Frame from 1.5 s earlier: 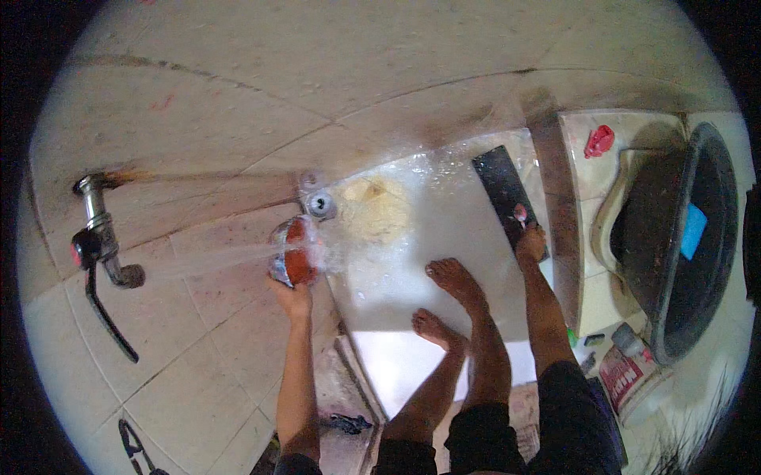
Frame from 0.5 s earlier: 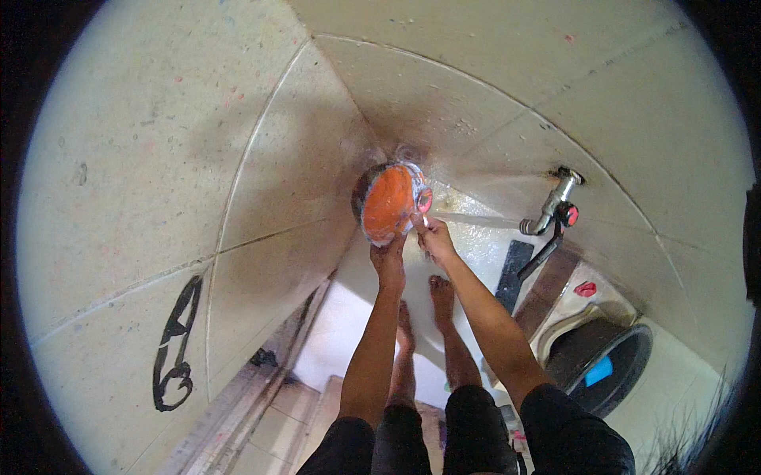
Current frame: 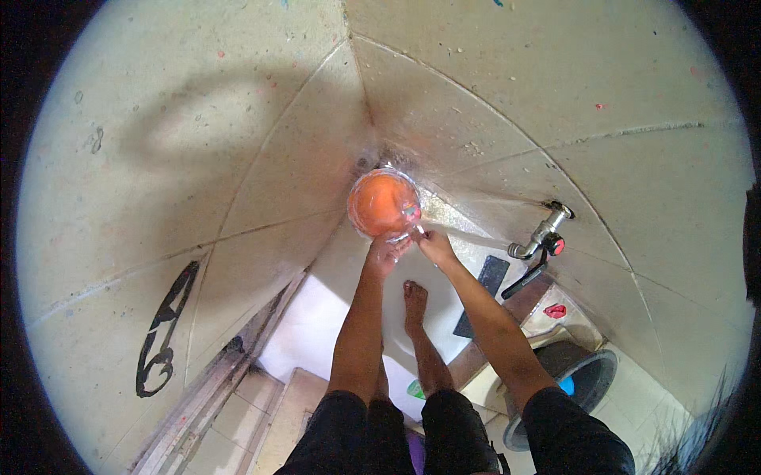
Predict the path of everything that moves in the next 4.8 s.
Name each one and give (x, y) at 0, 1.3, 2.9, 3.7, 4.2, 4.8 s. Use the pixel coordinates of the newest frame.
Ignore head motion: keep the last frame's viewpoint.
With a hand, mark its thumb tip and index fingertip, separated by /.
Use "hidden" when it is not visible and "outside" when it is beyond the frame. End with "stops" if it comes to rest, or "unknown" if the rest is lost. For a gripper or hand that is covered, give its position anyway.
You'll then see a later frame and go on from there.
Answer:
paint-stained orange bowl: (384, 204) (393, 202) (379, 238) (380, 218) (394, 215) (390, 218)
metal spoon with pink stain: (417, 226) (402, 230) (397, 273) (408, 229) (404, 236) (400, 243)
left hand: (396, 231)/(401, 223) (391, 218)/(395, 216) (370, 262)/(344, 251) (381, 238)/(374, 228) (389, 238)/(385, 230) (390, 242)/(389, 234)
right hand: (411, 229)/(415, 226) (407, 231)/(407, 223) (376, 251)/(377, 247) (408, 229)/(409, 230) (404, 237)/(406, 232) (403, 242)/(405, 239)

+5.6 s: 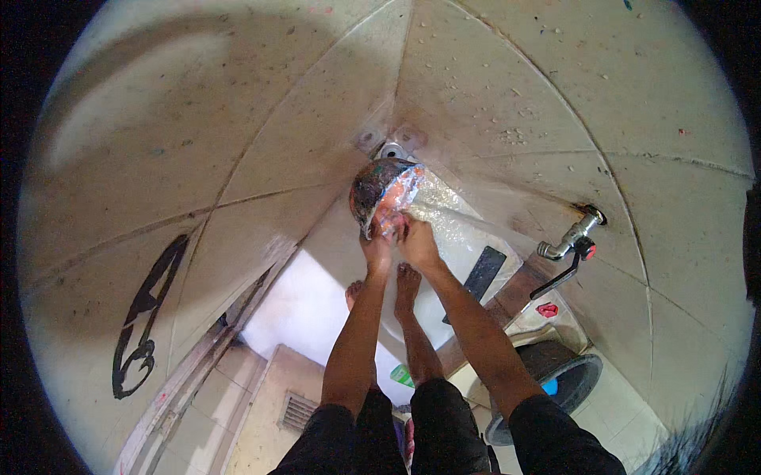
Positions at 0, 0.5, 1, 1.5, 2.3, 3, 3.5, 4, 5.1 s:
paint-stained orange bowl: (385, 195) (378, 208) (396, 210) (386, 216) (390, 227) (395, 193) (382, 181) (395, 182) (399, 186)
metal spoon with pink stain: (398, 222) (388, 239) hidden hidden hidden (412, 215) (414, 209) (412, 211) hidden
left hand: (381, 216)/(381, 209) (376, 230)/(373, 224) (380, 239)/(374, 232) (381, 245)/(371, 246) (367, 246)/(341, 229) (390, 220)/(383, 210) (381, 205)/(374, 199) (391, 206)/(386, 199) (395, 215)/(386, 210)
right hand: (404, 218)/(404, 216) (396, 233)/(400, 232) (408, 228)/(410, 224) (406, 228)/(410, 224) (385, 216)/(384, 214) (415, 217)/(415, 213) (415, 210)/(417, 211) (418, 208)/(417, 203) (417, 213)/(419, 212)

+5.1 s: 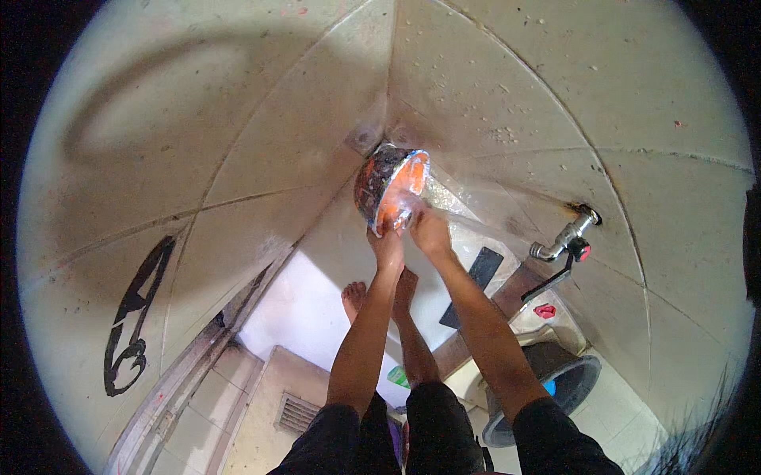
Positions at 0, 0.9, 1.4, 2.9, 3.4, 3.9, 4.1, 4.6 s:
paint-stained orange bowl: (390, 188) (378, 199) (388, 193) (355, 219) (357, 207) (370, 201) (368, 205) (382, 216)
metal spoon with pink stain: hidden hidden hidden (381, 251) (385, 231) (400, 235) (400, 208) hidden
left hand: (386, 216)/(378, 212) (383, 215)/(380, 211) (381, 216)/(381, 209) (356, 253)/(339, 240) (358, 256)/(349, 254) (386, 227)/(379, 220) (375, 228)/(364, 222) (372, 245)/(360, 238)
right hand: (409, 214)/(410, 213) (406, 217)/(408, 216) (404, 222)/(405, 215) (379, 248)/(381, 248) (371, 231)/(373, 232) (395, 234)/(396, 240) (407, 221)/(411, 222) (402, 230)/(408, 225)

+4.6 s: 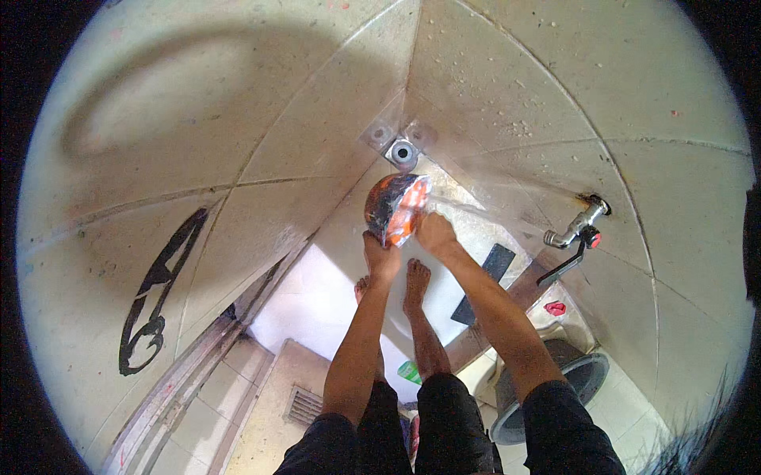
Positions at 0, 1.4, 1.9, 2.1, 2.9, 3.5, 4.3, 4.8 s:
paint-stained orange bowl: (396, 209) (385, 196) (394, 187) (401, 188) (390, 191) (362, 214) (367, 209) (379, 217)
metal spoon with pink stain: hidden hidden hidden hidden (429, 218) (392, 234) (428, 213) (432, 217)
left hand: (386, 237)/(374, 230) (380, 220)/(378, 209) (391, 210)/(387, 202) (385, 215)/(380, 202) (384, 224)/(370, 210) (379, 241)/(363, 231) (376, 239)/(365, 223) (374, 241)/(376, 230)
right hand: (415, 223)/(422, 218) (407, 222)/(410, 235) (416, 213)/(419, 224) (407, 216)/(411, 225) (422, 213)/(417, 223) (379, 233)/(382, 237) (408, 215)/(407, 217) (428, 221)/(425, 221)

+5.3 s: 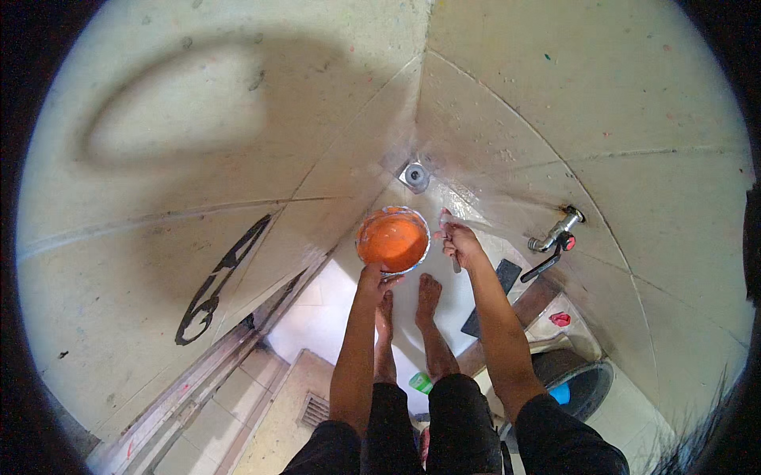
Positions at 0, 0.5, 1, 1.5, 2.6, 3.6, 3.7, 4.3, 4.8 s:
paint-stained orange bowl: (392, 240) (416, 212) (407, 201) (398, 209) (394, 234) (402, 238) (408, 236) (418, 222) (433, 208)
metal spoon with pink stain: (449, 233) (464, 245) (481, 242) (472, 233) (452, 212) (453, 209) (450, 217) (425, 254) (441, 247)
left hand: (381, 254)/(388, 256) (406, 222)/(438, 229) (404, 207)/(432, 197) (408, 213)/(425, 197) (398, 246)/(423, 243) (408, 263)/(425, 259) (415, 261)/(424, 256) (420, 244)/(426, 243) (431, 235)/(430, 231)
right hand: (447, 218)/(440, 218) (469, 232)/(460, 232) (484, 221)/(473, 227) (474, 218)/(469, 218) (452, 217)/(444, 199) (459, 222)/(450, 220) (458, 229)/(450, 229) (430, 249)/(437, 253) (564, 234)/(543, 238)

